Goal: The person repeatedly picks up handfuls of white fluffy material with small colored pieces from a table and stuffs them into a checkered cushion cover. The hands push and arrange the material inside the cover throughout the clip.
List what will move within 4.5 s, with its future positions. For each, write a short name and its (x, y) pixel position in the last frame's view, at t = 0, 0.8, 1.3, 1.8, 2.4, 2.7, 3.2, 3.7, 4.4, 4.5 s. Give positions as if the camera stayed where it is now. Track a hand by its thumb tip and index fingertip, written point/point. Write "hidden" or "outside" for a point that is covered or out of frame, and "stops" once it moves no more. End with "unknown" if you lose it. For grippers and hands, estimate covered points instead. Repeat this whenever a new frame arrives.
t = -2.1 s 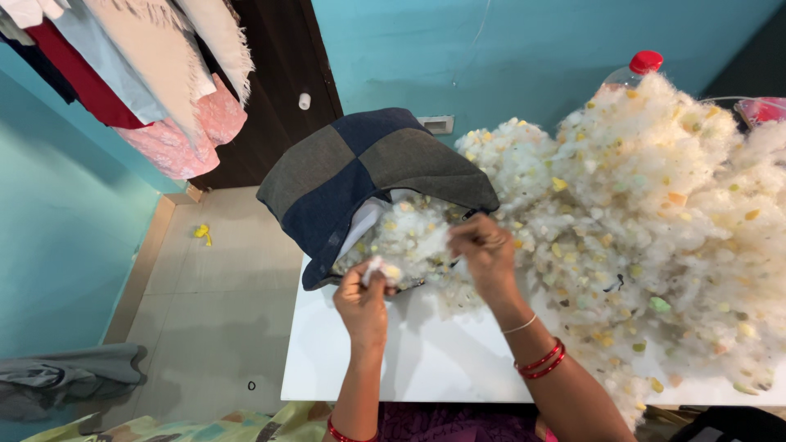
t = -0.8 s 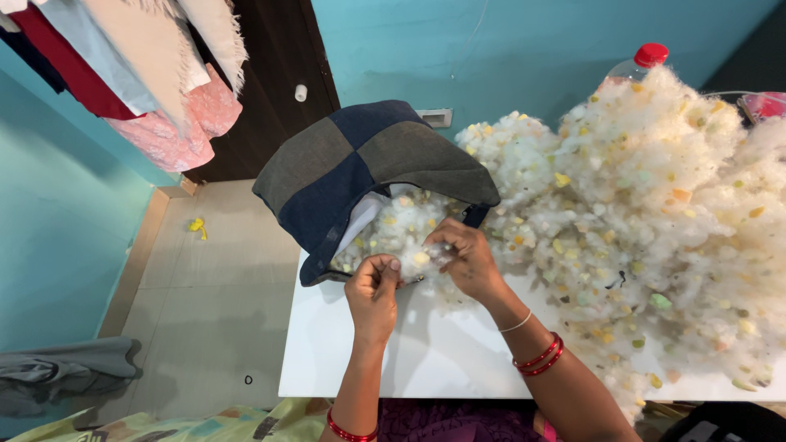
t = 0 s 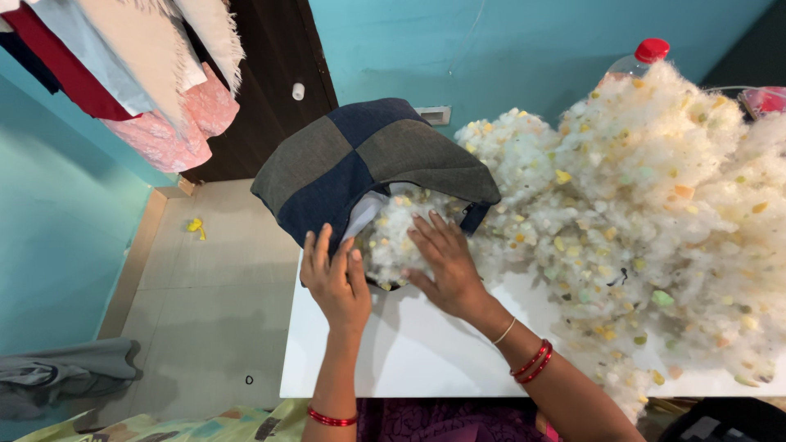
large handful of white speckled stuffing: (399, 236) (405, 225) (406, 219) (398, 218) (392, 225) stops
small tuft of white stuffing: (454, 288) (454, 288) (454, 288) (454, 288) (454, 288) (454, 288) (447, 265) (426, 278) (426, 273) (422, 271)
left hand: (356, 251)/(352, 238) (355, 229)/(351, 207) (356, 219)/(363, 205) (363, 216)/(366, 206) (399, 277)/(396, 265) (414, 280)/(414, 266) (408, 266)/(416, 247) (414, 260)/(420, 253) (409, 263)/(421, 259) (412, 258)/(423, 262)
right hand: (405, 273)/(411, 232) (374, 262)/(367, 251) (362, 260)/(367, 216) (411, 253)/(400, 244) (421, 252)/(415, 243) (448, 259)/(442, 245) (460, 271)/(451, 258) (437, 285)/(426, 265) (432, 280)/(424, 267) (430, 276)/(426, 268)

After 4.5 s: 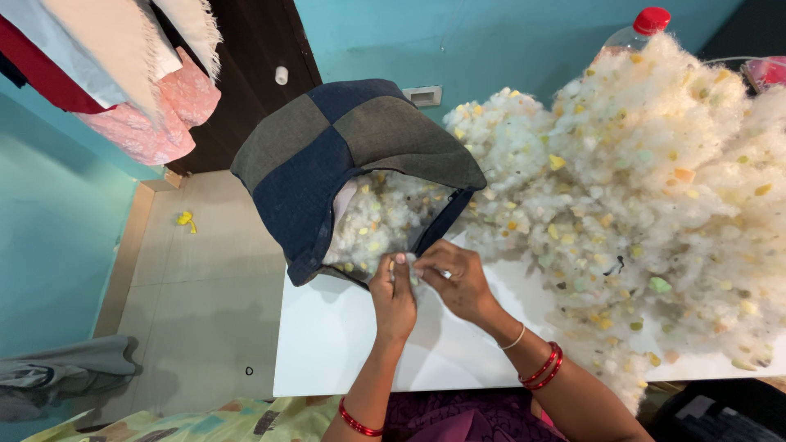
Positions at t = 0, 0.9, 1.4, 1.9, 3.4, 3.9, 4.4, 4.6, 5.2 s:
small tuft of white stuffing: (411, 269) (368, 277) (375, 277) (399, 276) (405, 265) (402, 262) (397, 256) (391, 255) (355, 278)
left hand: (401, 254)/(414, 257) (345, 259)/(362, 252) (355, 260)/(378, 253) (386, 250)/(393, 273) (376, 256)/(388, 251) (403, 265)/(398, 258) (369, 260)/(377, 262) (362, 260)/(367, 261) (334, 273)/(349, 261)
right hand: (421, 271)/(417, 264) (441, 222)/(438, 212) (418, 238)/(416, 220) (405, 270)/(403, 268) (427, 253)/(422, 245) (416, 264)/(409, 256) (440, 238)/(438, 237) (441, 233)/(439, 234) (391, 251)/(388, 221)

